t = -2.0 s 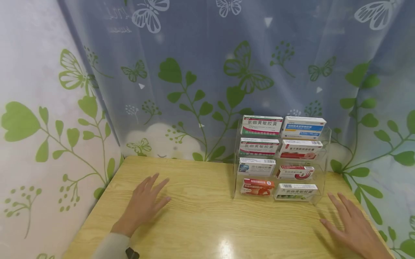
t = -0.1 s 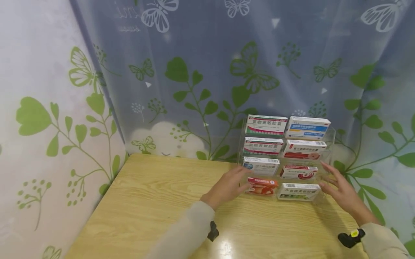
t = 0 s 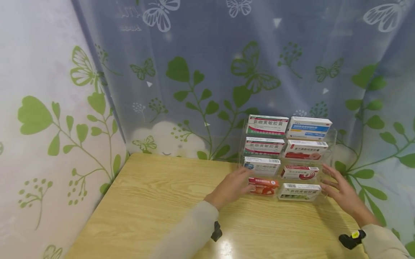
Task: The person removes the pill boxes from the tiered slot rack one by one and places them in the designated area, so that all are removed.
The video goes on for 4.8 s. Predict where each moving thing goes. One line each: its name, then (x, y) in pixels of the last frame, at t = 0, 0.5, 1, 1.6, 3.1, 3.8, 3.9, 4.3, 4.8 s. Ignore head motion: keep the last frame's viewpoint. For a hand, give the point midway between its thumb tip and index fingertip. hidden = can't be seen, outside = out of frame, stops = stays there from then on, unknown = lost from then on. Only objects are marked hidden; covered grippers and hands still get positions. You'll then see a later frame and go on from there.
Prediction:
red-orange pill box: (263, 186) (264, 187) (265, 189) (262, 170) (160, 166) stops
left hand: (253, 178) (255, 181) (254, 181) (248, 163) (157, 155) (156, 159) stops

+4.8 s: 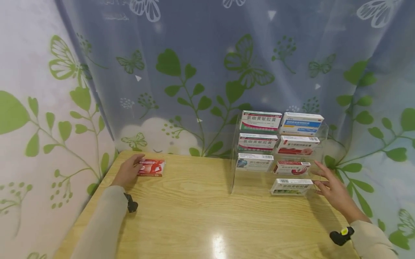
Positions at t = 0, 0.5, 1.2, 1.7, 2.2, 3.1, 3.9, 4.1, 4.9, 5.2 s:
white and green pill box: (292, 187) (292, 187) (292, 187) (292, 187) (292, 187) (292, 187) (290, 185) (286, 181) (227, 152) (206, 149)
left hand: (147, 157) (147, 155) (172, 145) (207, 152) (247, 166) (280, 178) (274, 175) (269, 170) (209, 140) (192, 138)

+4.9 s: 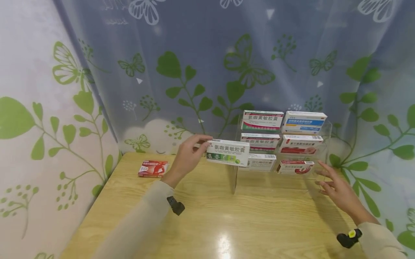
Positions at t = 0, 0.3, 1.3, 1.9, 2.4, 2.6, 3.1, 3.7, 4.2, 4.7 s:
white and green pill box: (228, 153) (207, 150) (183, 168) stops
left hand: (211, 141) (193, 139) (173, 154) (173, 158) (175, 164) (175, 163) (182, 160) (216, 154) (242, 155) (257, 157)

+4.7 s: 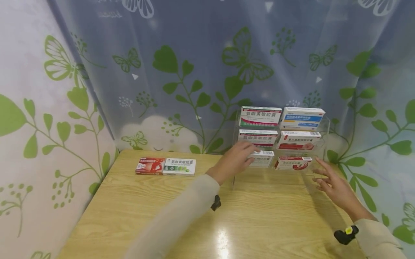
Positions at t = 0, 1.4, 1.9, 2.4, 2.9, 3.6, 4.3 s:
white pill box with blue head picture: (258, 159) (245, 149) (177, 156) (146, 179) (142, 182) stops
left hand: (255, 154) (237, 144) (177, 152) (147, 168) (145, 170) (143, 175) (142, 172)

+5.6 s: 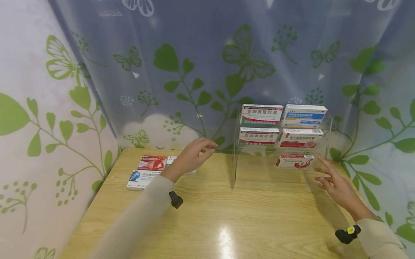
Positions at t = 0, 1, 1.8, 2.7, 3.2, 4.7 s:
white pill box with red swirl: (295, 161) (295, 161) (294, 160) (253, 151) (201, 158) (177, 181)
left hand: (216, 148) (279, 153) (281, 156) (237, 144) (189, 151) (173, 175)

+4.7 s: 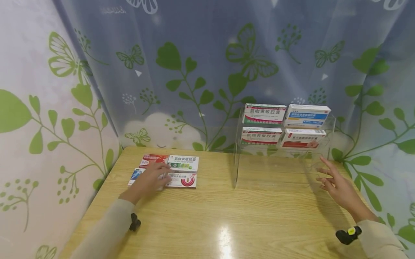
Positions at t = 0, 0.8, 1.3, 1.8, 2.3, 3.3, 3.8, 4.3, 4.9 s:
white pill box with magenta and green stripes: (261, 135) (261, 135) (261, 135) (261, 135) (261, 135) (249, 136) (253, 129) (239, 123) (170, 150)
clear acrylic tiered rack: (283, 151) (281, 151) (275, 152) (266, 151) stops
left hand: (174, 174) (176, 179) (176, 177) (190, 164) (223, 138) (241, 132) (246, 126) (230, 119) (169, 143)
right hand: (315, 166) (314, 166) (308, 166) (300, 165) stops

